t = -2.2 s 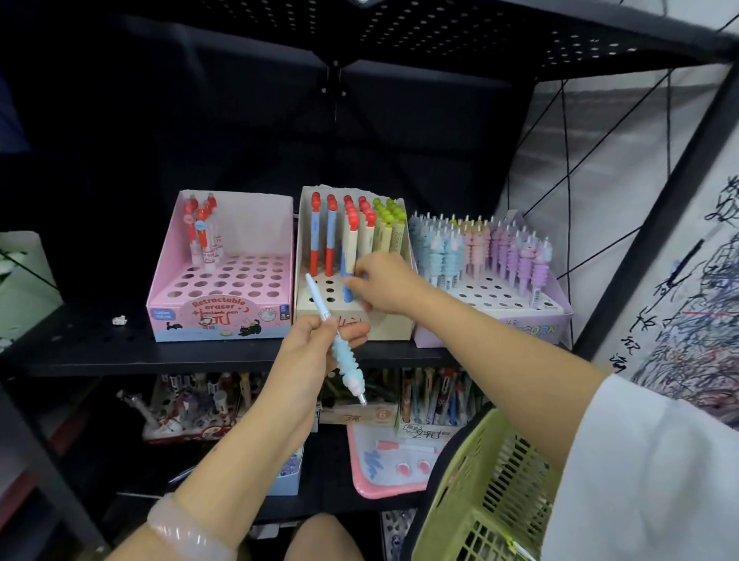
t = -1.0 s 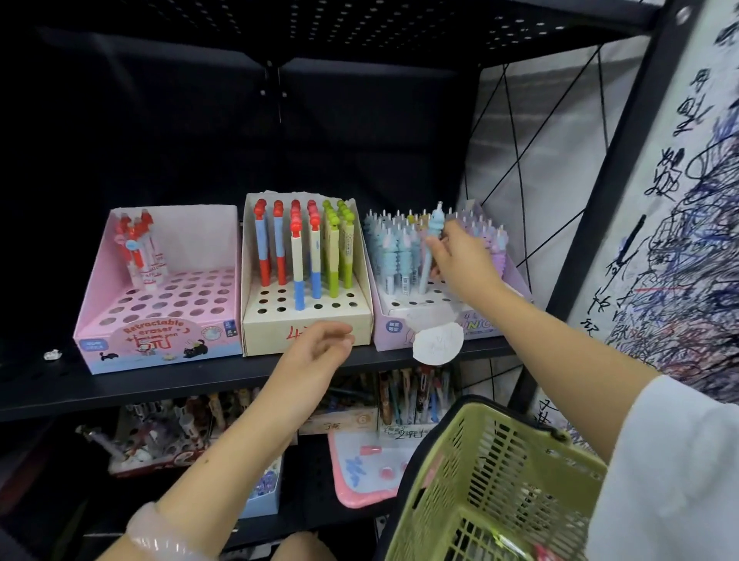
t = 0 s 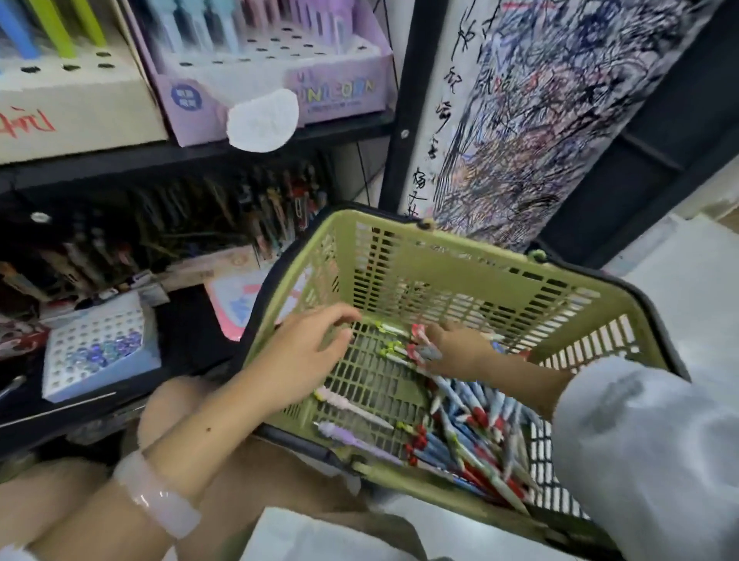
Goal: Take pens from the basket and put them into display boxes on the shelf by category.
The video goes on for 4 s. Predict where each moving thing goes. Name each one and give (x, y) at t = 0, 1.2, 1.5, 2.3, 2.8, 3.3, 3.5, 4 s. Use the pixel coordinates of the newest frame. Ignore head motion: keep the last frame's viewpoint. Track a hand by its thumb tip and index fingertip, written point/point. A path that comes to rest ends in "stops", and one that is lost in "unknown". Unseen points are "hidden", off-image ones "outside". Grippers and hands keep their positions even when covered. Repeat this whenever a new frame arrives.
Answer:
red-topped eraser pen: hidden (366, 238) (343, 233) (323, 260) (242, 236) hidden hidden outside
blue-topped eraser pen with red grip: hidden (362, 353) (314, 347) (295, 348) (241, 295) outside outside outside
red-topped eraser pen: hidden (354, 214) (269, 250) (284, 252) (200, 195) outside outside outside
red-topped eraser pen: hidden (344, 271) (312, 251) (266, 254) (177, 198) outside hidden hidden
left hand: (355, 324)/(372, 313) (378, 315)/(360, 278) (350, 307)/(359, 251) (316, 295)/(324, 296) (249, 250)/(260, 240) outside outside outside
right hand: (419, 358)/(429, 332) (332, 267)/(329, 265) (307, 240)/(296, 230) (296, 251)/(273, 247) (223, 187)/(215, 201) outside unknown

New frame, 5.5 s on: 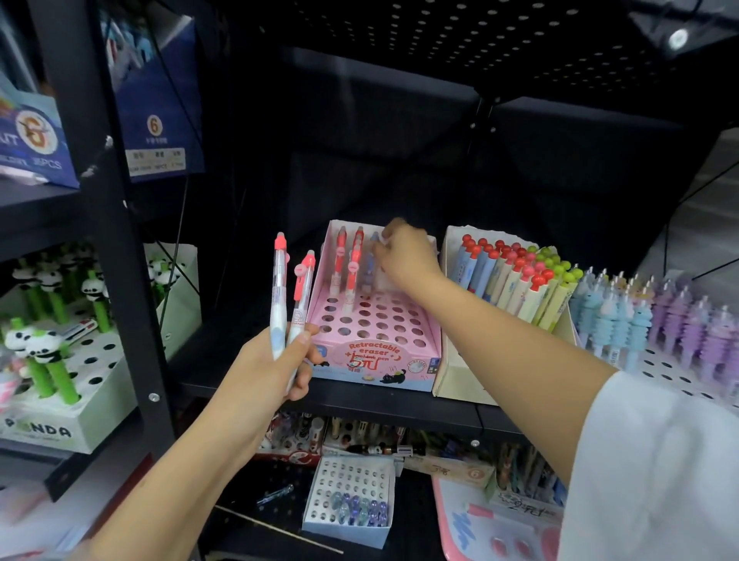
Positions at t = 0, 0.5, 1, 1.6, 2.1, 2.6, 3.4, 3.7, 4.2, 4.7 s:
red-topped eraser pen: (300, 303) (316, 284) (339, 265) hidden hidden hidden hidden hidden hidden hidden
red-topped eraser pen: (278, 297) (281, 299) (268, 299) (294, 299) (347, 238) (343, 262) (365, 303) stops
left hand: (305, 329)/(320, 328) (310, 333)/(321, 327) (264, 318)/(284, 356) (307, 320)/(301, 355) (287, 334)/(292, 311) (310, 345)/(321, 322) (573, 501)/(601, 489) outside outside outside
right hand: (375, 233)/(384, 237) (325, 229)/(325, 236) (332, 241)/(343, 236) (288, 242)/(304, 244) (366, 195)/(370, 192) (346, 224)/(347, 217) (594, 444)/(568, 435) outside outside outside

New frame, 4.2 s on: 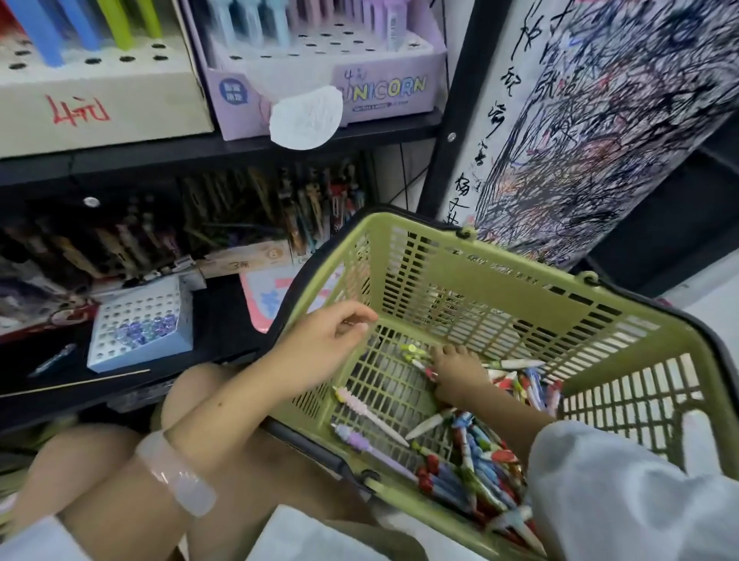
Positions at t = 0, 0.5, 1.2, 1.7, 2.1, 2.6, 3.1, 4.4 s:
red-topped eraser pen: hidden (452, 320) (409, 288) (354, 264) (145, 186) outside outside outside
green-topped eraser pen: hidden hidden (373, 338) (319, 313) (147, 240) outside outside outside
light blue unicorn pen: hidden hidden (363, 320) (309, 276) (69, 211) outside outside outside
green-topped eraser pen: hidden (444, 284) (403, 206) (324, 144) (5, 19) outside outside outside
green-topped eraser pen: hidden (433, 296) (355, 232) (294, 174) outside outside outside outside
green-topped eraser pen: hidden (442, 292) (380, 220) (313, 153) outside outside outside outside
left hand: (372, 321)/(387, 317) (387, 320)/(400, 310) (412, 270)/(425, 256) (354, 216)/(373, 211) (119, 141)/(152, 156) outside outside outside
right hand: (432, 378)/(433, 348) (427, 315)/(433, 301) (368, 228)/(352, 213) (343, 129)/(327, 130) (151, 37)/(122, 51) unknown

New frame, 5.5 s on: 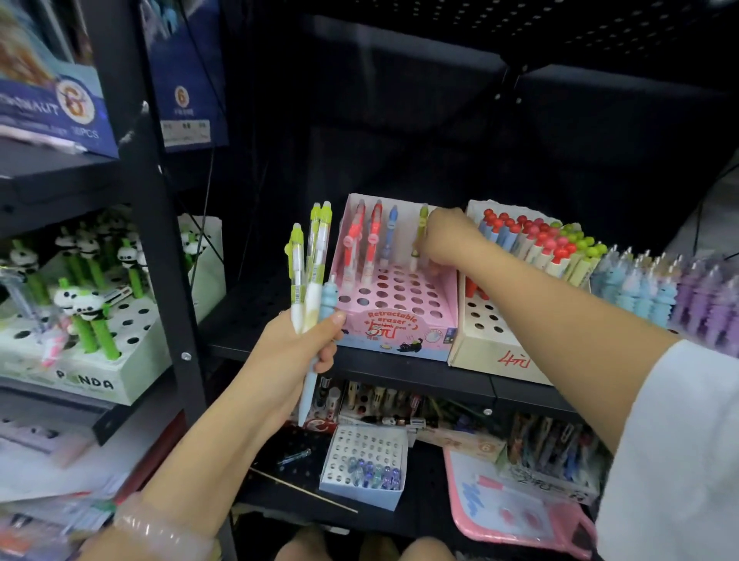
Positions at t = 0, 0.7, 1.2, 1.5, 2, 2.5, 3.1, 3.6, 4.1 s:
light blue unicorn pen: (318, 350) (450, 314) (673, 287) (665, 300) (636, 321) stops
green-topped eraser pen: (320, 266) (431, 260) (518, 265) (515, 266) (536, 289) (557, 304) (438, 223) (434, 243) hidden
green-topped eraser pen: (297, 283) (445, 280) (540, 297) (530, 303) (539, 325) (545, 336) (370, 289) (363, 289) (384, 281)
green-topped eraser pen: (312, 268) (423, 241) (515, 274) (503, 287) (498, 300) (496, 304) (336, 264) (328, 268) (359, 269)
left hand: (342, 313)/(340, 319) (454, 297)/(463, 310) (543, 327)/(555, 351) (536, 332)/(546, 360) (555, 357)/(559, 388) (576, 377)/(564, 407) (385, 311)/(376, 342) (377, 311)/(376, 334) (393, 309)/(386, 341)
right hand: (429, 243)/(434, 237) (470, 256)/(462, 269) (724, 235)/(712, 245) (692, 244)/(686, 255) (638, 272)/(657, 266) (598, 257)/(558, 259) (442, 190)/(454, 182) (454, 220)/(455, 219) (366, 243)/(393, 271)

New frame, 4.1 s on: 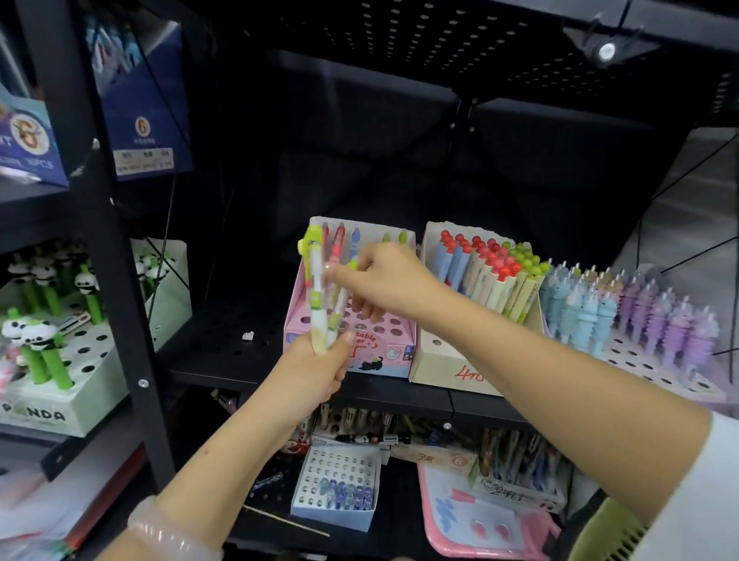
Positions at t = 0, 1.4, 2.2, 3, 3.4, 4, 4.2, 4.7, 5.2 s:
green-topped eraser pen: (316, 291) (336, 302) (398, 269) hidden hidden hidden hidden hidden hidden
left hand: (351, 330)/(343, 361) (351, 352)/(345, 384) (307, 355)/(322, 336) (561, 539)/(580, 522) outside outside outside outside outside
right hand: (323, 267)/(351, 292) (317, 256)/(341, 263) (415, 251)/(415, 257) outside/(574, 514) outside outside outside outside outside

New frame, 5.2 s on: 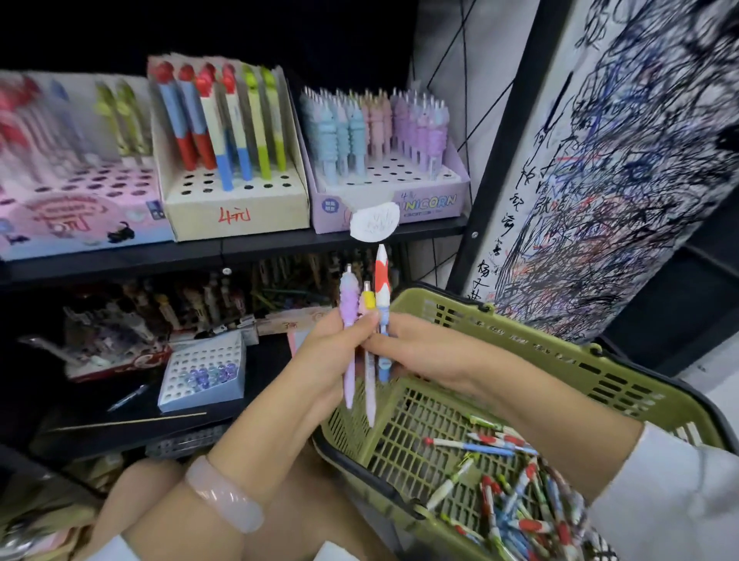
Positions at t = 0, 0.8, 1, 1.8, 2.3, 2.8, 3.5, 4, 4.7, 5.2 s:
blue-topped eraser pen with red grip: (382, 315) (184, 281) (128, 260) (48, 71) (82, 110) (93, 112) stops
pink unicorn pen with yellow top: (369, 353) (182, 302) (109, 262) outside outside outside (237, 152) (390, 101) (397, 116) (393, 126)
purple unicorn pen: (349, 335) (134, 289) (79, 272) outside outside outside (207, 175) (285, 173) (277, 178) (305, 171)
left hand: (376, 310)/(390, 309) (165, 255)/(185, 252) (107, 235)/(130, 238) outside outside outside (237, 158)/(244, 152) (298, 155)/(309, 160) (285, 163)/(300, 169) (311, 157)/(326, 159)
right hand: (351, 330)/(343, 346) (215, 322)/(211, 316) (148, 307)/(149, 297) (19, 5)/(42, 29) (66, 82)/(89, 89) outside/(18, 147) (228, 119)/(241, 117) (399, 59)/(405, 54) (403, 77)/(409, 60) (403, 114)/(394, 85)

